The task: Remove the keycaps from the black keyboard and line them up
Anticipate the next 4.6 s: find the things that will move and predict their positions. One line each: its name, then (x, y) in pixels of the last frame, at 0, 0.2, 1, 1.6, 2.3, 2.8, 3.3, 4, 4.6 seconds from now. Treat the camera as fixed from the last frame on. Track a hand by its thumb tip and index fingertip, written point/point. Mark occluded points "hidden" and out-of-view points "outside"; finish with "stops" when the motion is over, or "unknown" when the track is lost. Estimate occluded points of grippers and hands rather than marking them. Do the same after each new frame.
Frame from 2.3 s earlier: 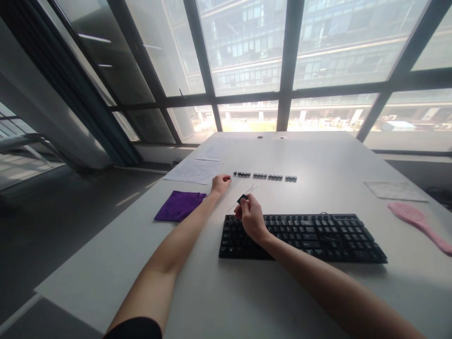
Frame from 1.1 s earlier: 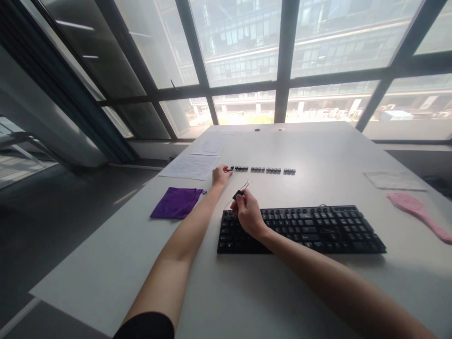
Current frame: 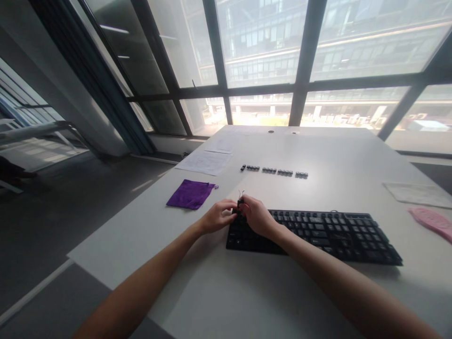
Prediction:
wire keycap puller with black handle: (241, 202) (238, 206) (244, 201) (250, 195) (253, 191) (246, 196) (244, 201) (240, 207) (237, 208)
black keycap: hidden hidden (240, 213) (243, 206) (245, 202) (239, 203) (240, 204) (236, 208) (234, 205)
left hand: (240, 217)/(242, 214) (241, 220)/(243, 216) (242, 213)/(245, 212) (246, 209)/(247, 205) (241, 205)/(246, 198) (245, 205)/(241, 198) (245, 204)/(245, 203) (239, 210)/(238, 211) (238, 206)/(235, 203)
right hand: (244, 205)/(242, 210) (241, 210)/(239, 215) (245, 201)/(245, 210) (250, 196)/(249, 203) (252, 191)/(250, 193) (246, 198)/(243, 200) (245, 202)/(240, 206) (243, 212)/(235, 217) (240, 212)/(232, 215)

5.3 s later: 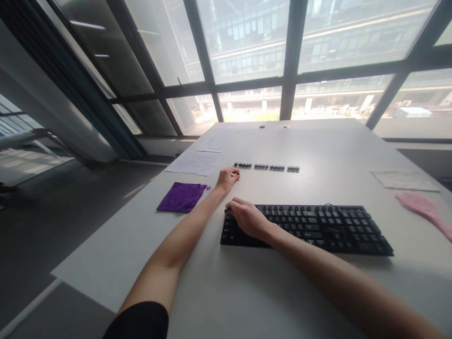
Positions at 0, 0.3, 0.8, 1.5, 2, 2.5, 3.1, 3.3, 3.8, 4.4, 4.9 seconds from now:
wire keycap puller with black handle: (227, 209) (228, 210) (227, 210) (237, 196) (246, 192) (245, 196) (239, 203) (238, 205) (244, 197) (245, 194) (248, 192)
left hand: (239, 177)/(241, 173) (239, 171)/(240, 170) (238, 169)/(240, 167) (237, 168)/(238, 166) (237, 184)/(239, 183) (236, 207)/(241, 207) (234, 210)/(236, 214) (241, 215)/(241, 213) (243, 211)/(243, 210) (244, 208)/(241, 206) (245, 210)/(246, 204)
right hand: (230, 210)/(227, 216) (229, 210)/(227, 215) (228, 211)/(226, 215) (238, 198)/(234, 202) (248, 193)/(244, 196) (245, 196)/(244, 200) (241, 206)/(239, 210) (242, 208)/(241, 213) (245, 199)/(245, 206) (246, 197)/(244, 201) (248, 193)/(247, 198)

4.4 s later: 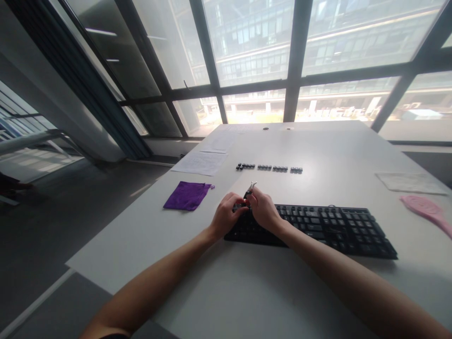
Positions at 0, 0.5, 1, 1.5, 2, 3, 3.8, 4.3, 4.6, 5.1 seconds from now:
wire keycap puller with black handle: (249, 193) (252, 191) (251, 192) (251, 191) (250, 193) (250, 192) (258, 185) (254, 193) (251, 196) (247, 201)
black keycap: (244, 204) (246, 205) (234, 185) (239, 180) (240, 180) (244, 167) stops
left hand: (248, 207)/(245, 204) (248, 209)/(249, 203) (237, 185)/(237, 182) (242, 182)/(244, 180) (242, 180)/(243, 180) (245, 168)/(247, 168) (242, 172)/(244, 171) (240, 176)/(243, 175) (245, 187)/(250, 187) (250, 213)/(251, 211)
right hand: (249, 196)/(248, 200) (251, 192)/(250, 197) (251, 193)/(249, 198) (250, 193)/(249, 199) (250, 194)/(248, 199) (249, 195)/(249, 199) (257, 186)/(255, 189) (254, 193)/(251, 197) (253, 199)/(249, 202) (250, 204)/(248, 209)

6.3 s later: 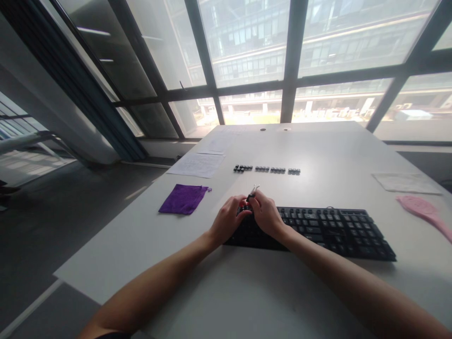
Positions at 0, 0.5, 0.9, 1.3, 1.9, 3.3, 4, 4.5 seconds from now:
black keycap: (246, 205) (236, 191) (240, 184) (238, 185) (242, 186) (244, 170) stops
left hand: (250, 212)/(247, 200) (239, 194)/(238, 189) (243, 187)/(244, 184) (238, 188)/(239, 182) (242, 188)/(243, 187) (244, 170)/(247, 170) (243, 191)/(247, 190) (250, 216)/(253, 215)

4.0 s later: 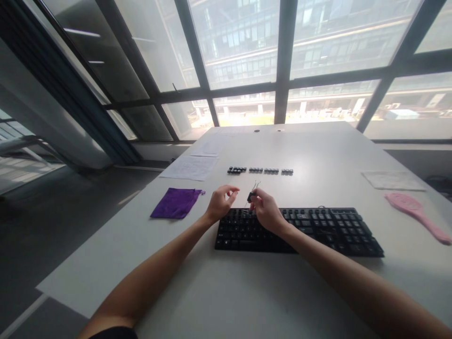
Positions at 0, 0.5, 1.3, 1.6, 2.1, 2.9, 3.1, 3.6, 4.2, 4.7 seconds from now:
wire keycap puller with black handle: (252, 196) (243, 206) (251, 198) (249, 199) (251, 196) (264, 188) stops
black keycap: hidden hidden (248, 212) (245, 210) (245, 209) (236, 190) (235, 191) (242, 173) stops
left hand: (237, 193)/(240, 192) (244, 218)/(247, 217) (249, 214)/(249, 213) (248, 212)/(246, 212) (248, 213)/(248, 202) (239, 192)/(239, 193) (237, 193)/(239, 192) (243, 175)/(244, 174) (243, 173)/(243, 170) (240, 170)/(241, 167)
right hand: (252, 197)/(251, 201) (246, 208)/(244, 214) (252, 198)/(251, 206) (250, 201)/(250, 208) (251, 197)/(251, 203) (262, 186)/(262, 192) stops

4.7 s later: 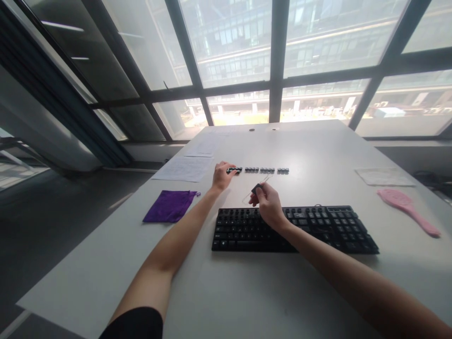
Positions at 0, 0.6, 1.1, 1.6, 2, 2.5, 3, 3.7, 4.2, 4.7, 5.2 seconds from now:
wire keycap puller with black handle: (257, 189) (247, 203) (250, 205) (256, 197) (251, 203) (258, 194) stops
black keycap: hidden hidden hidden (253, 210) (248, 212) (252, 207) (239, 184) (241, 179) (241, 173) stops
left hand: (235, 170)/(236, 167) (242, 211)/(245, 215) (249, 220)/(248, 218) (253, 214)/(254, 210) (251, 211)/(248, 209) (252, 212)/(254, 207) (243, 186)/(243, 182) (241, 179)/(243, 178) (242, 172)/(244, 174) stops
right hand: (256, 187)/(255, 193) (251, 205)/(250, 212) (252, 207)/(251, 213) (257, 197)/(256, 205) (252, 204)/(252, 210) (258, 196)/(256, 200) (259, 194)/(257, 198) (258, 195)/(256, 199) (257, 196)/(255, 200) (258, 195)/(257, 200) (260, 193)/(258, 197)

